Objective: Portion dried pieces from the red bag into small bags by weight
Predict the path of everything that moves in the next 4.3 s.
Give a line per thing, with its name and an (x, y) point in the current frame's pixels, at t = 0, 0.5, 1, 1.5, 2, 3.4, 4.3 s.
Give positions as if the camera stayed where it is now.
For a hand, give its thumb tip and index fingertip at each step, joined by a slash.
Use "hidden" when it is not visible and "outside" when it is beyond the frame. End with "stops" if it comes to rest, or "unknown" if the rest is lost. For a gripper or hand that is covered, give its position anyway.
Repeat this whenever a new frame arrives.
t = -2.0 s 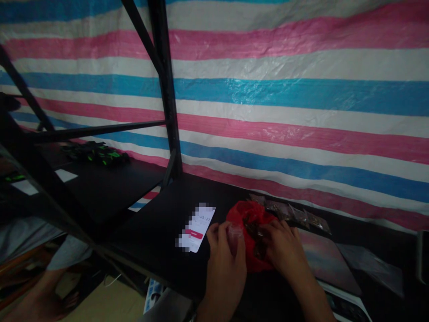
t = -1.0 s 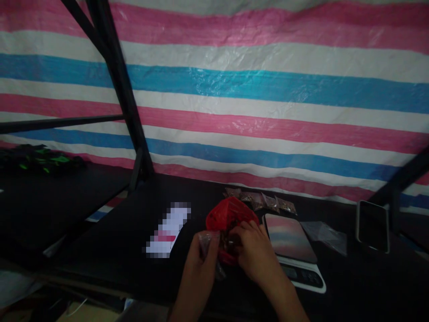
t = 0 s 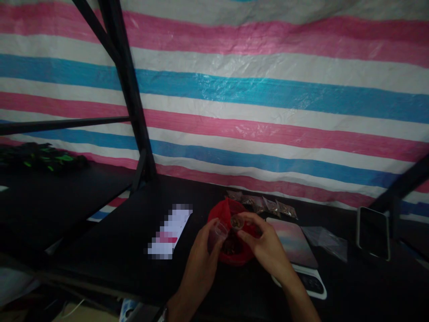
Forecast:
small clear zip bag: (217, 234) (221, 235) (220, 235) (214, 232) (217, 238) (206, 233) (193, 230)
small clear scoop cup: (237, 222) (228, 229) (226, 227) (224, 222) hidden (240, 231) (225, 234)
left hand: (219, 236)/(217, 220) (224, 240)/(224, 223) (223, 236)/(223, 221) (214, 236)/(213, 220) (220, 244)/(221, 228) (213, 232)/(209, 220) (208, 224)/(198, 218)
right hand: (239, 233)/(235, 217) (239, 238)/(218, 229) (239, 231)/(219, 225) (232, 227)/(222, 217) (225, 232)/(207, 226) (249, 239)/(235, 227) (230, 239)/(222, 230)

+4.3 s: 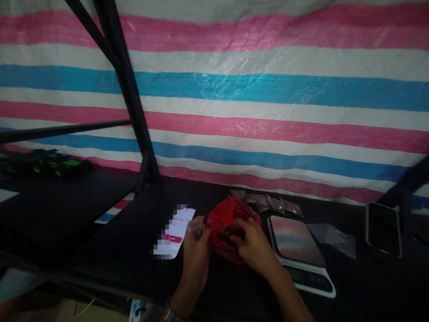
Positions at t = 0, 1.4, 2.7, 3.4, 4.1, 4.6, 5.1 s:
red plastic bag: (230, 229) (231, 226) (230, 229) (220, 229) (228, 230) stops
small clear zip bag: (197, 230) (219, 233) (206, 229) (192, 224) (199, 227) (204, 227) (228, 229)
small clear scoop cup: (230, 233) (225, 226) (236, 227) (226, 234) (223, 233) (231, 220) (236, 222)
left hand: (212, 223)/(202, 217) (221, 236)/(221, 216) (216, 230)/(210, 218) (206, 220)/(198, 212) (205, 232)/(198, 214) (213, 227)/(203, 211) (232, 233)/(229, 214)
right hand: (235, 238)/(226, 229) (240, 228)/(221, 224) (245, 232)/(232, 224) (237, 241)/(221, 232) (221, 240)/(214, 234) (233, 229)/(229, 213) (238, 233)/(229, 217)

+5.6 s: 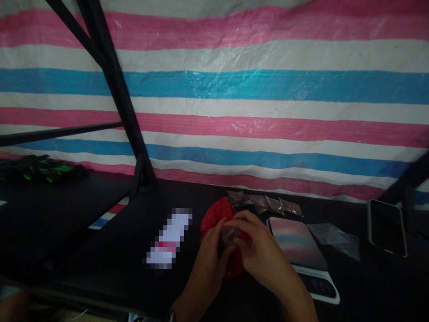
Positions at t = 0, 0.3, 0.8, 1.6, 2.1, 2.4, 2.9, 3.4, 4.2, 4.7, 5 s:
red plastic bag: (223, 233) (223, 233) (223, 233) (224, 243) (227, 246) (229, 242) (234, 254) (233, 248) stops
small clear zip bag: (227, 236) (219, 232) (199, 228) (184, 236) (182, 239) (193, 236) (200, 245) (203, 231) (204, 231) (213, 235) (215, 240)
small clear scoop cup: (232, 231) (224, 224) (237, 213) (244, 221) (269, 205) (249, 215) (241, 249) (236, 242) (232, 240) (229, 227) (221, 235)
left hand: (229, 243)/(225, 220) (226, 235)/(225, 218) (210, 223)/(202, 213) (198, 238)/(187, 219) (197, 237)/(188, 220) (205, 237)/(196, 220) (212, 258)/(202, 224) (211, 231)/(207, 217) (214, 231)/(206, 216) (217, 237)/(214, 219) (218, 245)/(218, 222)
right hand: (239, 240)/(219, 229) (228, 231)/(216, 223) (239, 217)/(232, 204) (246, 218)/(242, 212) (274, 201)/(275, 193) (251, 214)/(250, 205) (250, 260)/(237, 251) (254, 255)/(238, 245) (236, 247)/(225, 235) (237, 238)/(227, 222) (235, 239)/(210, 228)

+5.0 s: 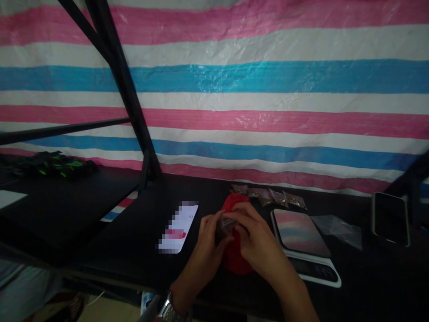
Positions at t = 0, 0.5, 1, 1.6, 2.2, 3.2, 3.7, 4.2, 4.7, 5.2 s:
small clear zip bag: (222, 229) (216, 227) (212, 226) (219, 221) (232, 226) (240, 222) (233, 227) (237, 228) (242, 220) (238, 226)
small clear scoop cup: (229, 223) (227, 218) (239, 227) hidden hidden hidden hidden hidden hidden hidden
left hand: (225, 233)/(225, 212) (220, 229)/(219, 210) (215, 226)/(207, 207) (223, 222)/(212, 201) (222, 217)/(229, 208) (219, 227)/(215, 217) (219, 229)/(216, 219) (219, 229)/(212, 217) (221, 228)/(227, 229) (224, 220)/(231, 217)
right hand: (241, 227)/(218, 217) (235, 222)/(220, 213) (244, 229)/(234, 216) (234, 213)/(230, 217) (243, 206)/(240, 211) (239, 226)/(233, 215) (237, 221)/(232, 222) (240, 219)/(235, 222) (245, 212)/(243, 215) (242, 213)/(241, 216)

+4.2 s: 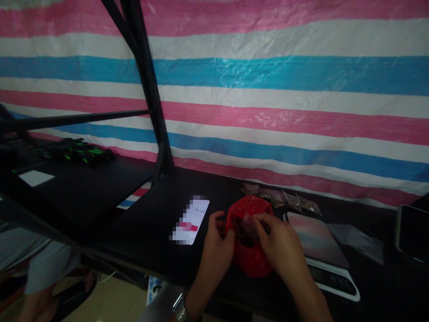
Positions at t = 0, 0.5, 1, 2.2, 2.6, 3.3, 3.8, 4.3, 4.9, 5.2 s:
small clear zip bag: (249, 227) (256, 220) (253, 225) (309, 229) (309, 233) (309, 233) (311, 232) (254, 232) (223, 226) (218, 217)
small clear scoop cup: hidden hidden hidden (257, 233) (257, 233) (257, 233) (257, 233) (253, 230) (249, 228) (245, 226)
left hand: (232, 226)/(224, 213) (236, 225)/(240, 227) (239, 218)/(245, 215) (221, 209)/(227, 210) (215, 212)/(221, 214) (224, 214)/(232, 217) (232, 220)/(240, 222) (269, 236)/(246, 209) (233, 220)/(228, 212) (229, 211)/(227, 207)
right hand: (254, 219)/(248, 220) (262, 211)/(258, 214) (261, 213)/(257, 216) (325, 216)/(320, 219) (349, 232)/(343, 230) (333, 229)/(324, 223) (335, 224)/(326, 224) (271, 219)/(267, 229) (254, 232)/(244, 225) (249, 230)/(237, 221)

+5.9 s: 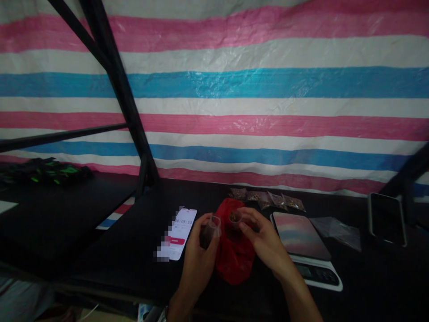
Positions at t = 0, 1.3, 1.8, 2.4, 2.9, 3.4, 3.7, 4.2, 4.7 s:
small clear zip bag: (210, 232) (214, 230) (291, 228) (293, 231) (293, 231) (293, 232) (275, 218) (235, 239) (239, 237)
small clear scoop cup: (235, 218) hidden (235, 233) (235, 233) (235, 233) (235, 233) (235, 233) hidden hidden
left hand: (218, 226)/(212, 216) (216, 232)/(209, 211) (211, 232)/(208, 214) (212, 231)/(212, 216) (221, 230)/(213, 224) (212, 233)/(205, 225) (228, 238)/(226, 225) (225, 222)/(229, 228) (230, 227)/(234, 228)
right hand: (237, 224)/(233, 212) (219, 231)/(216, 232) (302, 214)/(301, 218) (322, 221)/(317, 222) (317, 223)/(313, 222) (308, 219)/(307, 216) (284, 211)/(284, 206) (237, 225)/(239, 212) (237, 219)/(244, 215)

